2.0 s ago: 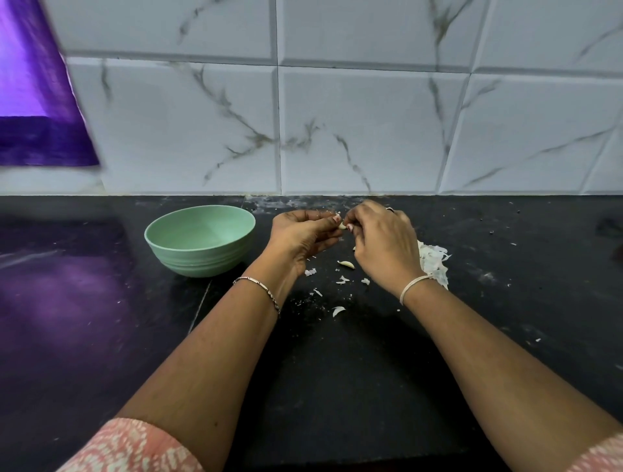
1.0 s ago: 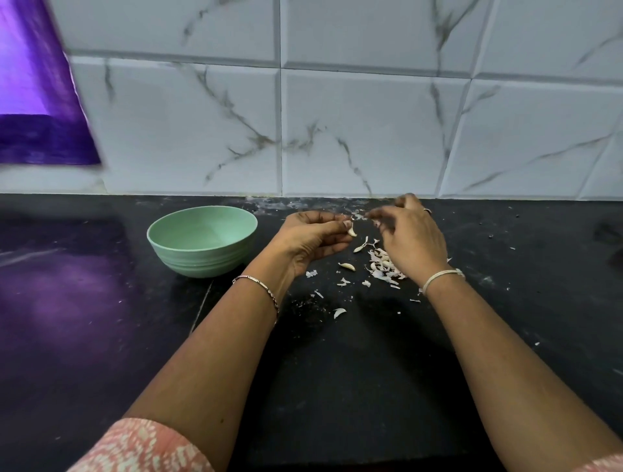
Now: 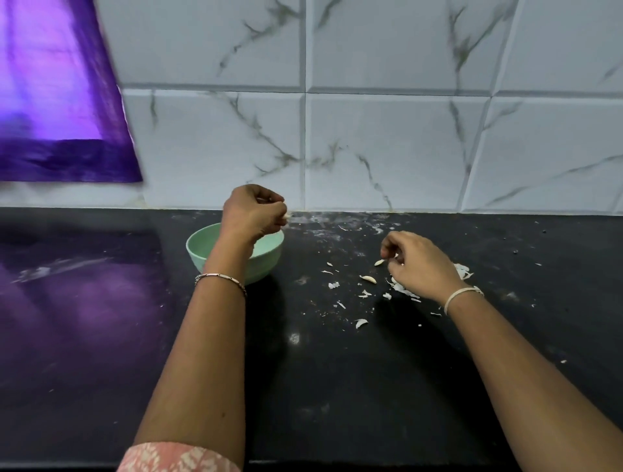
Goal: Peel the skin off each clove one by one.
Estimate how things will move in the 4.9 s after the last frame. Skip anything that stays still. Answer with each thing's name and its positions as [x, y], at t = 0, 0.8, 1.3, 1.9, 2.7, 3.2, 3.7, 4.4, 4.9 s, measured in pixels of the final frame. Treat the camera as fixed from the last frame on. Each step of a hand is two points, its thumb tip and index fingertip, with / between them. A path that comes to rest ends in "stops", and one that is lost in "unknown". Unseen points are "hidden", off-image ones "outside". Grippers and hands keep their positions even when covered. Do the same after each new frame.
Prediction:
curved garlic clove: [368, 278] [366, 279] [389, 244] [380, 250] [371, 257] [373, 251] [380, 230] [352, 239] [371, 237]
left hand: [276, 210]/[281, 204] [265, 229]/[267, 217] [372, 237]/[351, 239] [370, 261]/[360, 260] [370, 257]/[359, 255] [371, 248]/[362, 244] [332, 254]/[327, 249] [361, 268]/[349, 242] [377, 249]/[370, 235]
right hand: [392, 260]/[383, 257] [366, 276]/[363, 277] [386, 250]/[383, 240] [381, 252]/[381, 249] [370, 251]/[373, 261] [372, 247]/[375, 255] [377, 232]/[385, 234] [356, 236]/[361, 241] [371, 230]/[367, 240]

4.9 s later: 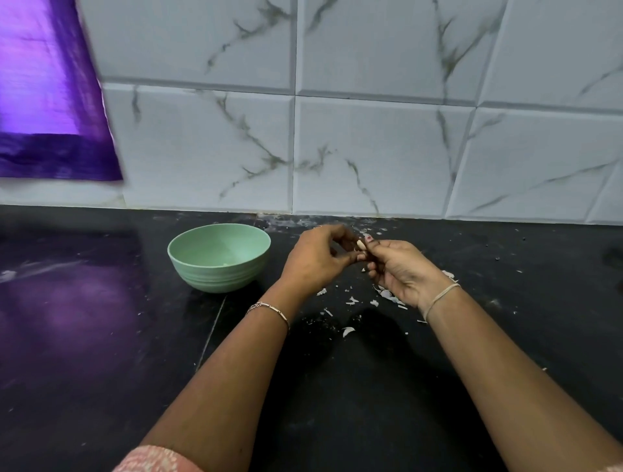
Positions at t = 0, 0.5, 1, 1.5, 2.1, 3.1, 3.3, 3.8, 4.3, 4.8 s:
curved garlic clove: [361, 244] [347, 231] [349, 238] [355, 241] [363, 240] [366, 244] [367, 244] [355, 234] [363, 240] [363, 242]
left hand: [366, 257]/[360, 242] [351, 232]/[350, 229] [351, 243]/[359, 228] [357, 243]/[357, 241] [357, 242]/[364, 237] [363, 247]/[367, 240] [364, 246]/[367, 239] [350, 231]/[350, 228] [358, 239]/[354, 234] [360, 244]/[354, 241]
right hand: [361, 237]/[357, 247] [373, 238]/[367, 248] [388, 246]/[392, 257] [369, 241]/[373, 244] [365, 242]/[367, 243] [368, 243]/[365, 245] [368, 244]/[364, 249] [391, 258]/[387, 261] [396, 254]/[390, 252] [370, 242]/[362, 241]

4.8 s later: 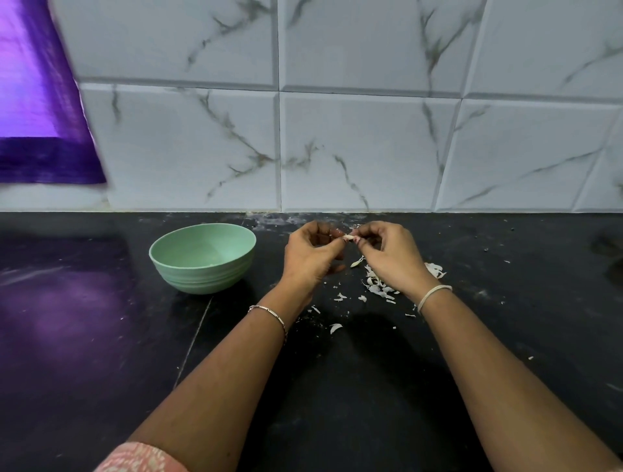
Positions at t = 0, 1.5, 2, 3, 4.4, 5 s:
curved garlic clove: [349, 237] [340, 245] [348, 253] [350, 244] [343, 236] [346, 240]
right hand: [356, 238]/[348, 237] [369, 248]/[360, 246] [385, 268]/[392, 262] [353, 248]/[348, 240] [349, 239]/[352, 233] [351, 241]/[353, 240]

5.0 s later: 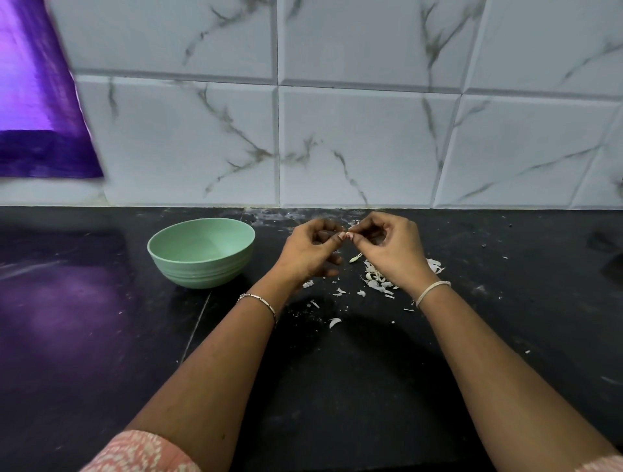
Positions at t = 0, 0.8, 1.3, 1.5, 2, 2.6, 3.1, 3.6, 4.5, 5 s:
curved garlic clove: [346, 235] [339, 236] [347, 219] [361, 213] [363, 221] [346, 225] [350, 230] [353, 231] [347, 231] [348, 236]
left hand: [345, 235]/[342, 232] [331, 237]/[331, 242] [334, 236]/[334, 240] [350, 246]/[348, 259] [342, 236]/[351, 232] [344, 227]/[345, 226] [352, 241]/[352, 229] [349, 237]/[356, 222] [347, 233]/[350, 227] [345, 236]/[350, 231]
right hand: [350, 236]/[352, 235] [344, 244]/[348, 243] [352, 223]/[355, 219] [364, 216]/[368, 213] [368, 223]/[370, 218] [346, 231]/[350, 228] [351, 235]/[353, 232] [357, 229]/[357, 231] [353, 238]/[353, 237] [354, 244]/[353, 245]

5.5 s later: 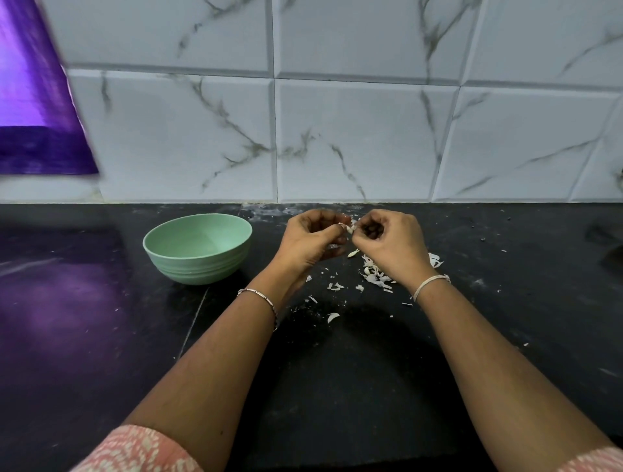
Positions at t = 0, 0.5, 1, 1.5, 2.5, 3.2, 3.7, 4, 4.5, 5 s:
right hand: [356, 233]/[355, 234] [367, 245]/[374, 245] [348, 234]/[351, 232] [353, 234]/[350, 234] [368, 237]/[374, 240] [351, 235]/[352, 229] [353, 229]/[354, 227] [354, 229]/[355, 227] [360, 229]/[363, 229] [387, 232]/[373, 227]

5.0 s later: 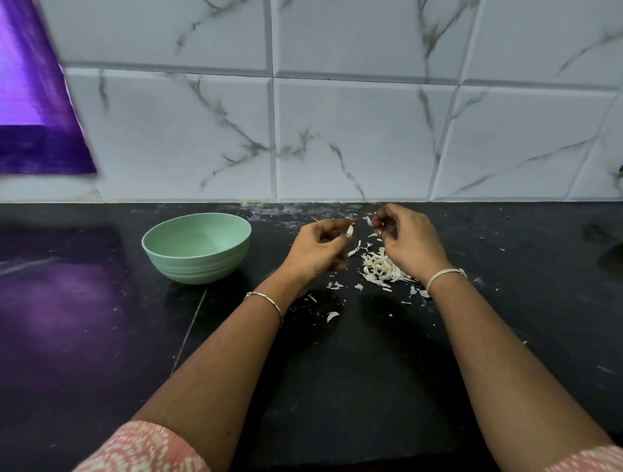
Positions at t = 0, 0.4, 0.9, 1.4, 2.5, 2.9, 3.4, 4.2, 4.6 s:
curved garlic clove: [349, 232] [351, 228] [350, 228] [339, 224] hidden hidden hidden hidden hidden
thin garlic clove with stem: [352, 252] [352, 252] [352, 252] [352, 252] [352, 252] [352, 252] [352, 252] [357, 255] [345, 231]
left hand: [349, 237]/[354, 223] [352, 236]/[350, 224] [349, 234]/[351, 226] [331, 226]/[348, 221] [225, 219]/[238, 216] [223, 211]/[240, 209] [328, 229]/[318, 237] [354, 253]/[349, 253] [345, 231]/[341, 238]
right hand: [386, 231]/[372, 226] [352, 225]/[353, 233] [356, 229]/[357, 232] [363, 234]/[371, 250] [358, 251]/[369, 255] [355, 248]/[347, 247] [361, 247]/[383, 245] [373, 239]/[370, 239] [352, 238]/[345, 229]

